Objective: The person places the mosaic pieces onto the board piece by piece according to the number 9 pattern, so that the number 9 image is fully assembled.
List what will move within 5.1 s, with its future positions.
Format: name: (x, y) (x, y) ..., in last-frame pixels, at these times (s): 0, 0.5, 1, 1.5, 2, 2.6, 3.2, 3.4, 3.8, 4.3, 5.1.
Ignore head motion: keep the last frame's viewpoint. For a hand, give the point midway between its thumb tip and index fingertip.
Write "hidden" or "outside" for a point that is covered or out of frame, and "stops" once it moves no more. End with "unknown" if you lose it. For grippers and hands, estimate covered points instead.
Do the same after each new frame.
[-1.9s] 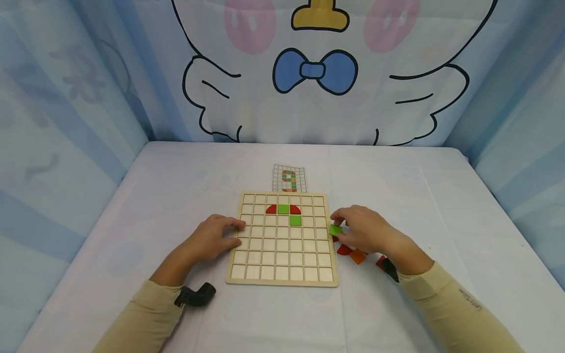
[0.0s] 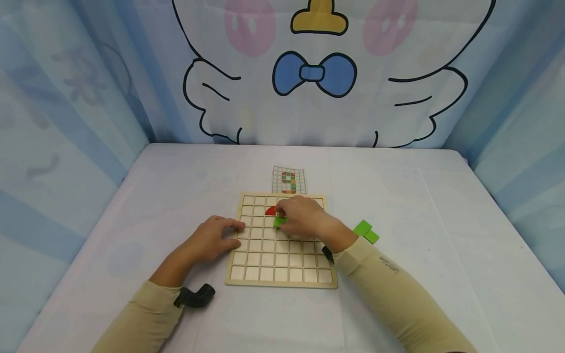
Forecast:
green square tile: (280, 223) (274, 223) (272, 223) stops
right hand: (281, 218) (275, 221) (272, 219) (271, 218) (271, 218) (270, 218) (268, 219) (269, 220) (277, 220) (299, 215) (326, 225)

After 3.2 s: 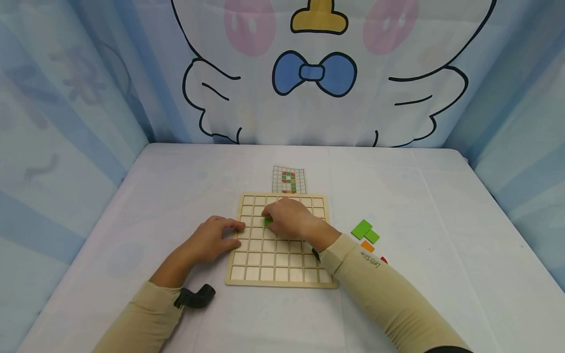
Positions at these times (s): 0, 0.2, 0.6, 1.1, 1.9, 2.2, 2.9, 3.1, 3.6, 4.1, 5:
right hand: (268, 219) (269, 220) (277, 220) (299, 215) (326, 225) (332, 230) (335, 232) (336, 231) (334, 229) (338, 230) (339, 227)

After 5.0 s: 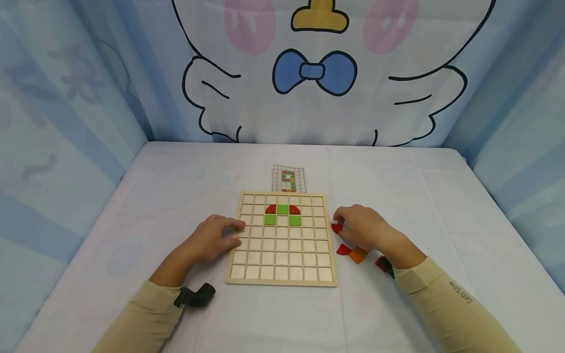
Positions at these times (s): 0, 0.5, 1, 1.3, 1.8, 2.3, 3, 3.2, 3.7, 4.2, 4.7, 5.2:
red quarter-circle tile: (336, 228) (330, 224) (315, 222) (307, 222) (292, 224) (280, 226) (272, 230) stops
right hand: (339, 226) (333, 222) (317, 222) (310, 222) (295, 223) (282, 224) (274, 227) stops

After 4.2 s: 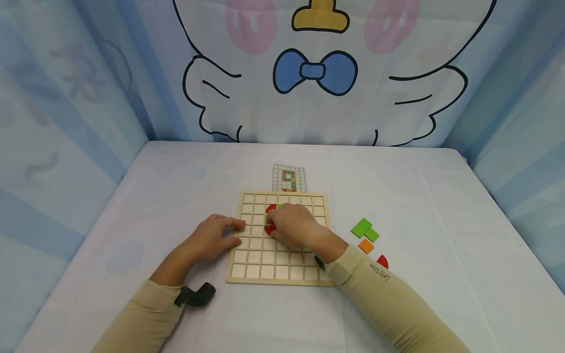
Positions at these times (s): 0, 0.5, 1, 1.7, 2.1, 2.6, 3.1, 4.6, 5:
right hand: (273, 230) (273, 230) (273, 230) (275, 223) (293, 217) (321, 214) (347, 218) (354, 223) (351, 222)

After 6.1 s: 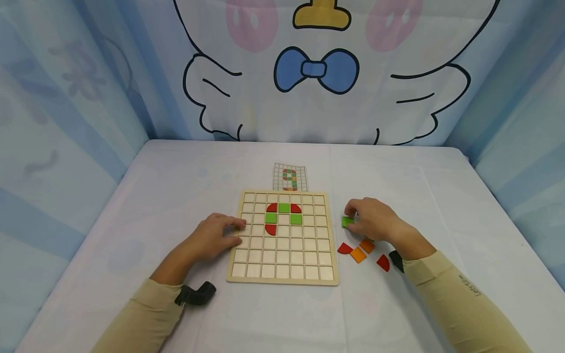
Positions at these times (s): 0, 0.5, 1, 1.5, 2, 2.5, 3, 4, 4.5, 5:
green square tile: (348, 223) (343, 221) (329, 223) (316, 224) (303, 226) (292, 229) (285, 231) (281, 230) stops
right hand: (349, 220) (344, 220) (330, 222) (317, 223) (305, 225) (292, 227) (288, 230) stops

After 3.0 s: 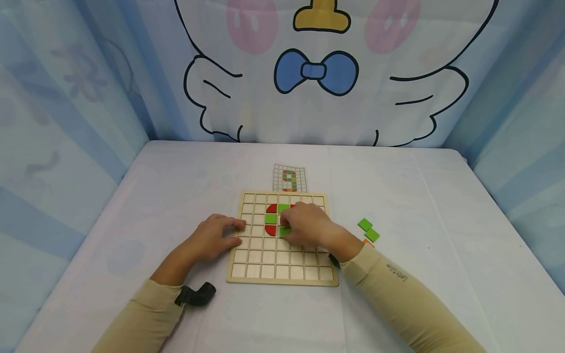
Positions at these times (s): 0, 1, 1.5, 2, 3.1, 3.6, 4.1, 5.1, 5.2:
red quarter-circle tile: (343, 249) (343, 249) (343, 249) (343, 249) (343, 249) (343, 249) (343, 249) (343, 238) (343, 238)
right hand: (288, 230) (285, 227) (285, 228) (285, 228) (292, 219) (322, 221) (336, 232) (341, 236) (341, 236)

